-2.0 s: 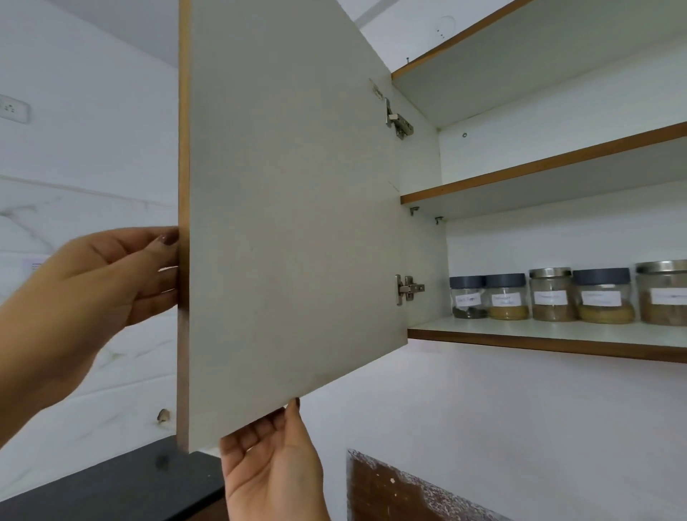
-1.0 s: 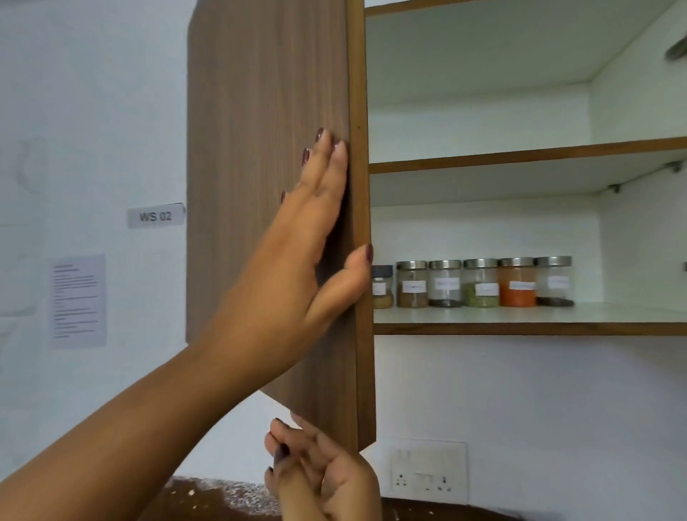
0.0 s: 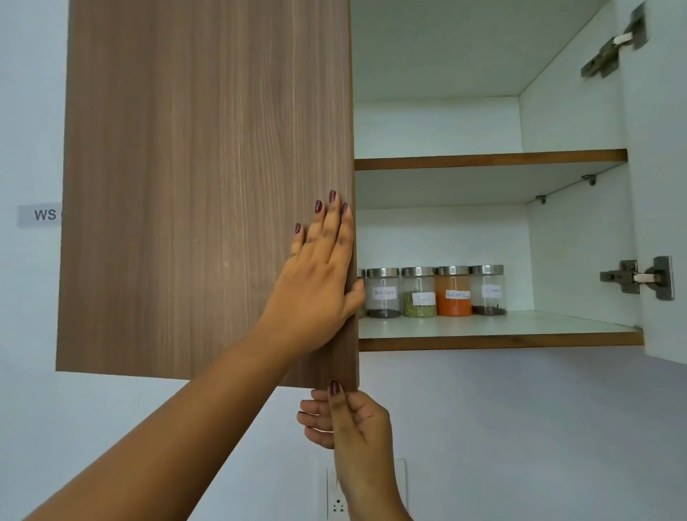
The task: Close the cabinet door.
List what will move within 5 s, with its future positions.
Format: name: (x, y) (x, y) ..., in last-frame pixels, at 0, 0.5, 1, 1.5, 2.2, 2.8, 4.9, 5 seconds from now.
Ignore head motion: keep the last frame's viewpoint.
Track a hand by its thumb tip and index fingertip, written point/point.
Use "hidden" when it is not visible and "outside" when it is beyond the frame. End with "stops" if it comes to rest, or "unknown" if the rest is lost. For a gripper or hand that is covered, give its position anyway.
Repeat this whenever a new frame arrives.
wood-grain cabinet door: (209, 177) (211, 175) (209, 178) (221, 186) (205, 220) stops
wood-grain cabinet door: (660, 172) (660, 172) (660, 172) (660, 172) (660, 172) (660, 172) (654, 154) (605, 166)
left hand: (362, 271)/(344, 203) (365, 272)/(350, 216) (364, 272)/(351, 222) (369, 285)/(349, 242) (589, 335)/(574, 313) outside (634, 484)/(644, 413) (541, 458)/(587, 407)
right hand: (329, 386)/(310, 395) (339, 374)/(322, 378) (347, 366)/(332, 380) (396, 375)/(386, 392) outside unknown

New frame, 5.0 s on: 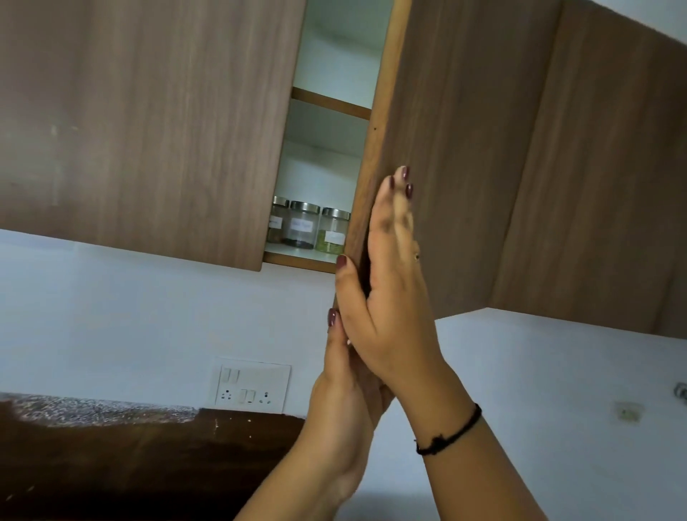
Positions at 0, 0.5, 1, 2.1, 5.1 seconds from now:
wood-grain cabinet door: (451, 145) (415, 122) (407, 124) (394, 142) (416, 128)
left hand: (337, 312)/(382, 296) (279, 266)/(326, 269) (272, 261)/(315, 270) (264, 266)/(302, 271) unknown
right hand: (346, 252)/(393, 178) (279, 247)/(309, 193) (272, 247)/(293, 204) (266, 265)/(289, 230) unknown

